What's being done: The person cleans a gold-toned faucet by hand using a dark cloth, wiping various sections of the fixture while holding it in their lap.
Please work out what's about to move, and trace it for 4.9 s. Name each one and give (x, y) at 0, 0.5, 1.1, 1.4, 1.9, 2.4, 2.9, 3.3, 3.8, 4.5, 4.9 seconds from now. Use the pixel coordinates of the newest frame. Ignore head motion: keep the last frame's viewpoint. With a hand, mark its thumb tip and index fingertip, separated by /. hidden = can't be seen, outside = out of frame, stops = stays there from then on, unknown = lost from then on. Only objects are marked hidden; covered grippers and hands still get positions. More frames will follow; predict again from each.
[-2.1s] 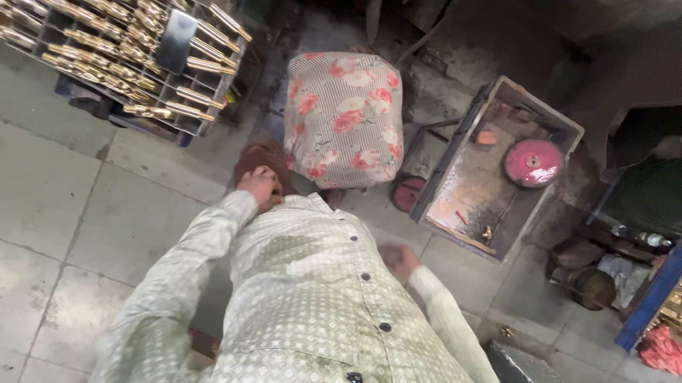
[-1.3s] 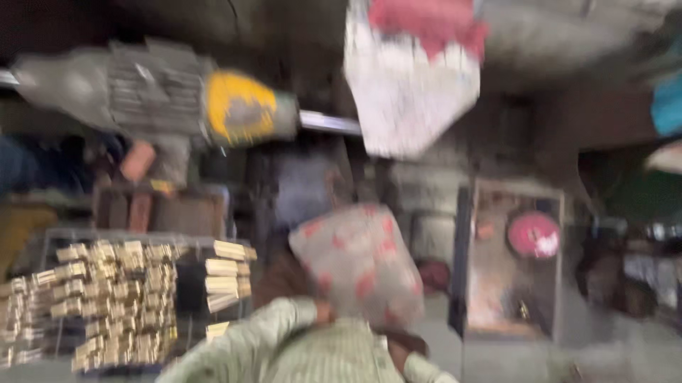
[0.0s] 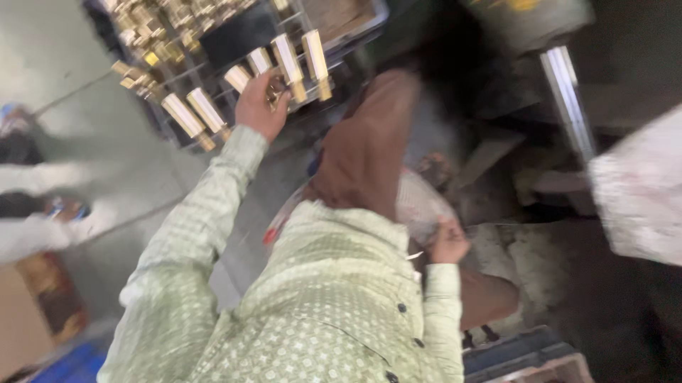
L-shaped gold faucet body: (315, 56) (315, 56) (342, 62) (479, 88) (666, 251) (665, 322) (610, 305) (615, 306) (602, 276) (602, 275) (591, 286)
left hand: (291, 98)/(282, 76) (303, 88)/(286, 55) (316, 48)/(296, 27) (350, 66)/(340, 36) (501, 210)/(517, 177) (475, 271)/(519, 249) (485, 288)/(519, 267) (462, 239)/(466, 236) (473, 228)/(492, 222) (473, 224)/(494, 223) (492, 262)/(511, 248)
right hand: (444, 216)/(438, 224) (461, 217)/(455, 224) (436, 207)/(430, 212) (433, 202)/(426, 206) (489, 270)/(485, 230) (463, 244)/(462, 229) (449, 257)/(470, 240) (456, 250)/(495, 256) (473, 262)/(497, 251) (468, 255)/(496, 249) (471, 268)/(492, 252)

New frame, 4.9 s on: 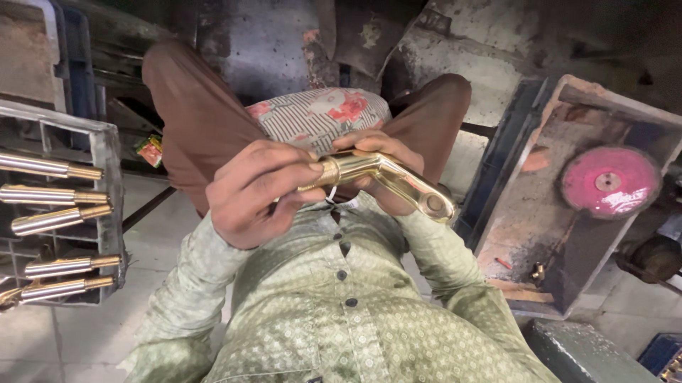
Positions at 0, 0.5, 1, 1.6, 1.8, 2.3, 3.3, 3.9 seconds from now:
L-shaped gold faucet body: (370, 167) (381, 179) (380, 179) (375, 176) (376, 178) (371, 148) (377, 98) (382, 109)
left hand: (326, 190)/(314, 166) (371, 253)/(369, 231) (381, 255)/(391, 244) (374, 245)/(399, 241) (379, 246)/(403, 243) (246, 179)/(233, 155) (175, 223)/(167, 223) (296, 132)/(286, 77)
right hand: (355, 182)/(360, 144) (377, 197)/(357, 152) (373, 201)/(356, 155) (365, 196)/(349, 150) (367, 196)/(349, 151) (379, 156)/(361, 128) (382, 110)/(363, 89) (381, 117)/(364, 86)

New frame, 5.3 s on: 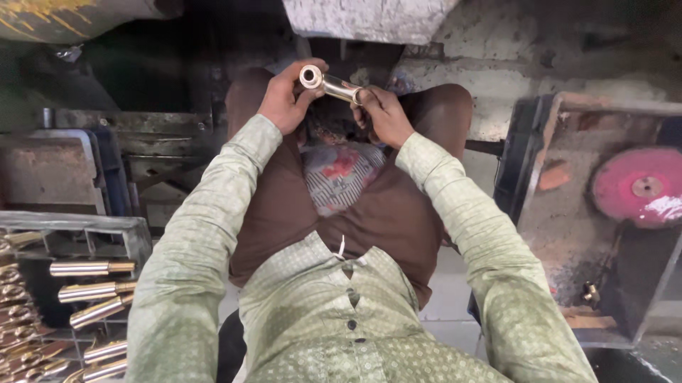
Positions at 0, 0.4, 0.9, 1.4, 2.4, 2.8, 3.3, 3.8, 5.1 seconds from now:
L-shaped gold faucet body: (328, 85) (318, 75) (323, 69) (324, 67) (328, 190) (330, 164) (323, 60) (323, 62) (323, 201)
left hand: (319, 92)/(320, 68) (315, 81)/(314, 60) (315, 65)/(310, 48) (316, 62)/(315, 45) (337, 199)/(326, 172) (338, 173)/(325, 145) (318, 62)/(315, 42) (319, 53)/(316, 39) (315, 204)/(315, 183)
right hand: (361, 93)/(355, 106) (355, 79)/(348, 93) (354, 69)/(351, 84) (354, 66)/(351, 81) (390, 184)/(377, 182) (392, 161)/(378, 166) (359, 67)/(354, 86) (357, 63)/(353, 83) (383, 196)/(369, 198)

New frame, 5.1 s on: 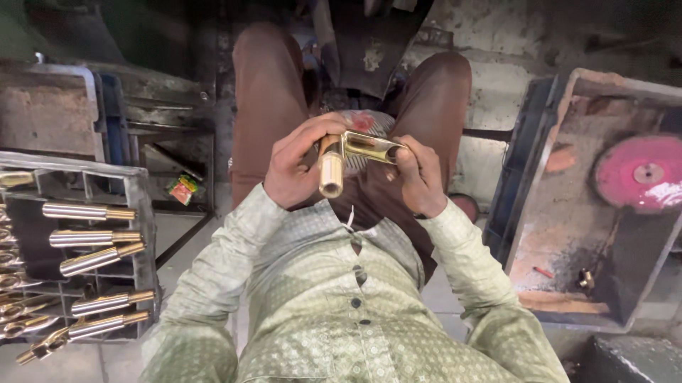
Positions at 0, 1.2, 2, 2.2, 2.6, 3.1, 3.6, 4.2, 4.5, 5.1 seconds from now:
L-shaped gold faucet body: (343, 149) (350, 39) (353, 37) (353, 38) (341, 48) (362, 160) (369, 151) (358, 40) stops
left hand: (336, 150)/(340, 125) (342, 32)/(340, 22) (342, 17)/(346, 6) (341, 22)/(344, 11) (339, 36)/(339, 30) (363, 162)/(363, 135) (376, 158)/(374, 126) (351, 37)/(346, 23) (352, 27)/(347, 26) (346, 21)/(344, 23)
right hand: (401, 148)/(384, 155) (382, 47)/(375, 70) (382, 41)/(378, 59) (381, 43)/(378, 61) (377, 55)/(372, 74) (428, 160)/(405, 163) (443, 154)/(421, 164) (395, 37)/(390, 59) (392, 40)/(389, 58) (387, 42)/(387, 59)

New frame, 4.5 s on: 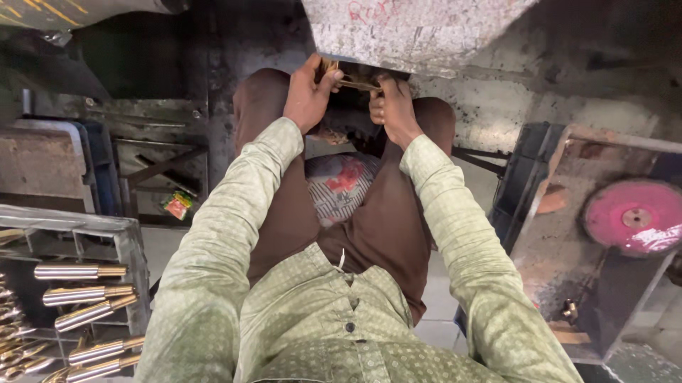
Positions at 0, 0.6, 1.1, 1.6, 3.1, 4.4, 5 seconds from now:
L-shaped gold faucet body: (347, 80) (343, 78) (341, 181) (352, 247) (344, 84) (337, 211) (343, 233)
left hand: (339, 71)/(334, 68) (333, 64)/(331, 63) (328, 188)/(331, 168) (344, 248)/(351, 237) (336, 80)/(337, 68) (326, 218)/(329, 198) (338, 238)/(342, 221)
right hand: (381, 77)/(378, 94) (377, 75)/(377, 92) (391, 182)/(384, 198) (418, 246)/(403, 240) (382, 79)/(384, 100) (394, 204)/(391, 218) (407, 223)/(405, 228)

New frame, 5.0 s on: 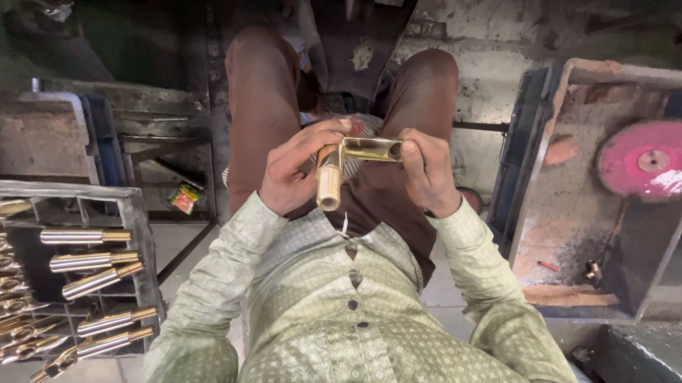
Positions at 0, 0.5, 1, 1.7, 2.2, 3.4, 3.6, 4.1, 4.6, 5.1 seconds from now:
L-shaped gold faucet body: (342, 153) (332, 49) (342, 46) (333, 121) (340, 177) (346, 174) (347, 171) (354, 150) (361, 126) (368, 76)
left hand: (338, 157)/(340, 133) (330, 50)/(329, 31) (330, 31)/(331, 34) (317, 129)/(319, 108) (333, 176)/(335, 161) (341, 178)/(351, 168) (342, 177)/(352, 167) (349, 157)/(353, 140) (340, 120)/(355, 109) (345, 69)/(356, 72)
right hand: (405, 139)/(404, 153) (375, 40)/(376, 66) (377, 38)/(379, 59) (382, 114)/(372, 137) (408, 150)/(394, 160) (394, 247)/(370, 214) (386, 236)/(368, 210) (400, 180)/(388, 176) (406, 133)/(398, 147) (400, 57)/(386, 75)

